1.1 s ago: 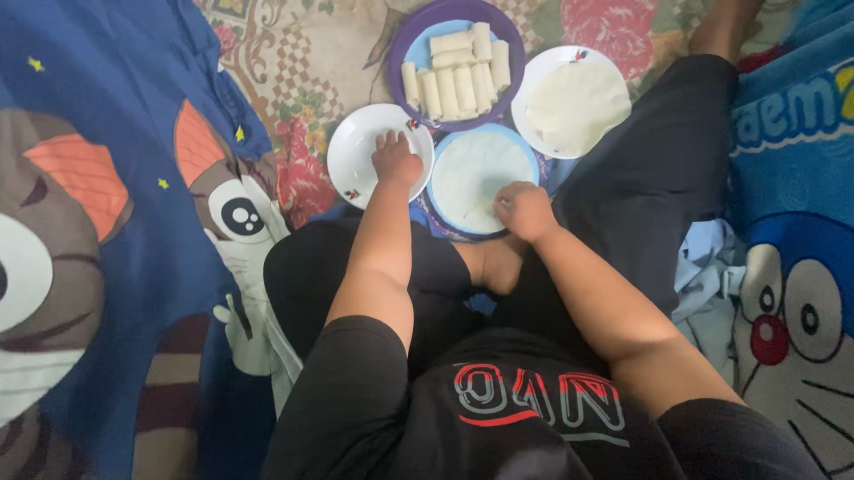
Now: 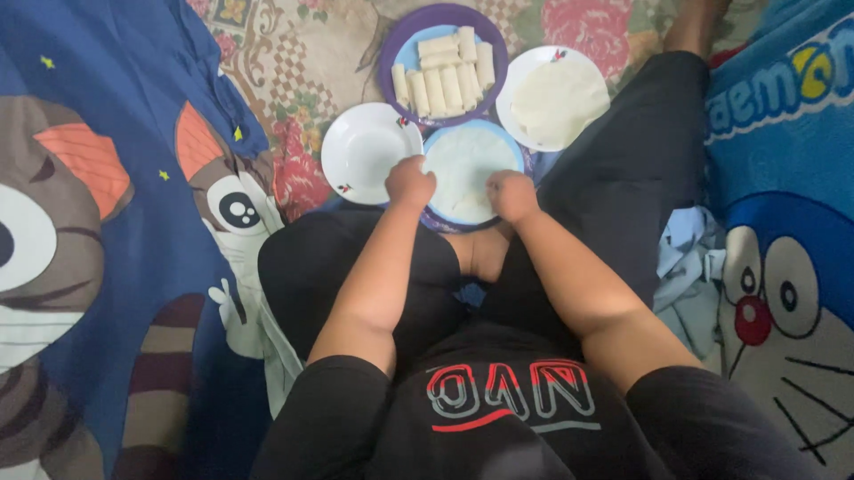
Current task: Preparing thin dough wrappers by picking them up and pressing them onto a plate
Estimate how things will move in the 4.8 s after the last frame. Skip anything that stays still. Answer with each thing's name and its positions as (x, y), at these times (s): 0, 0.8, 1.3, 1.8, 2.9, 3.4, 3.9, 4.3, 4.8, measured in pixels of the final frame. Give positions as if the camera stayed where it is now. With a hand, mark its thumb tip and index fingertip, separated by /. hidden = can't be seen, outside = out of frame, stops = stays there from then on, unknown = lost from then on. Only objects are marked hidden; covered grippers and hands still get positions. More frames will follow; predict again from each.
left hand: (430, 170)/(424, 159) (447, 203)/(449, 187) (452, 205)/(454, 194) (459, 204)/(460, 202) (465, 209)/(465, 199) (434, 193)/(422, 193) (433, 200)/(420, 198) (445, 197)/(442, 190) (470, 196)/(464, 186)
right hand: (488, 186)/(487, 181) (488, 200)/(488, 197) (484, 200)/(484, 200) (485, 199)/(487, 196) (483, 201)/(481, 196) (516, 191)/(519, 184) (506, 191)/(509, 174) (491, 195)/(487, 176) (492, 199)/(490, 182)

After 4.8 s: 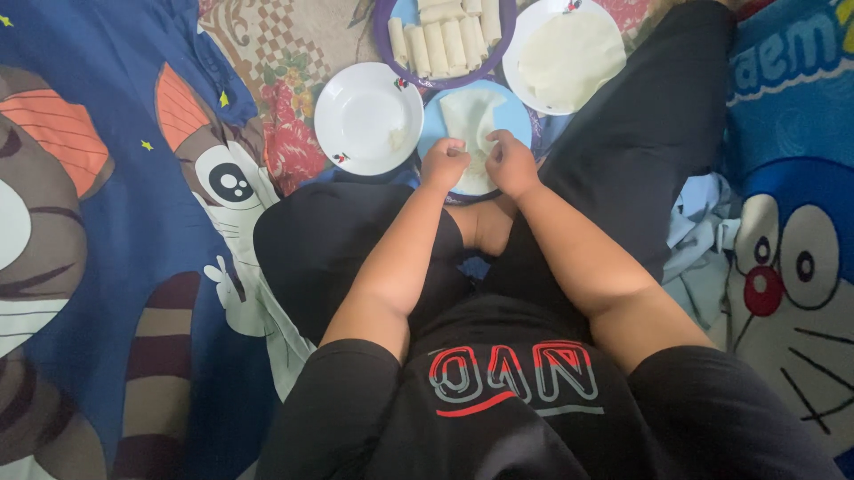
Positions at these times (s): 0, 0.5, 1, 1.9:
left hand: (469, 157)/(463, 146) (443, 161)/(433, 158) (429, 151)/(420, 153) (467, 149)/(464, 147)
right hand: (492, 160)/(490, 141) (506, 154)/(508, 126) (454, 189)/(463, 183) (479, 170)/(485, 175)

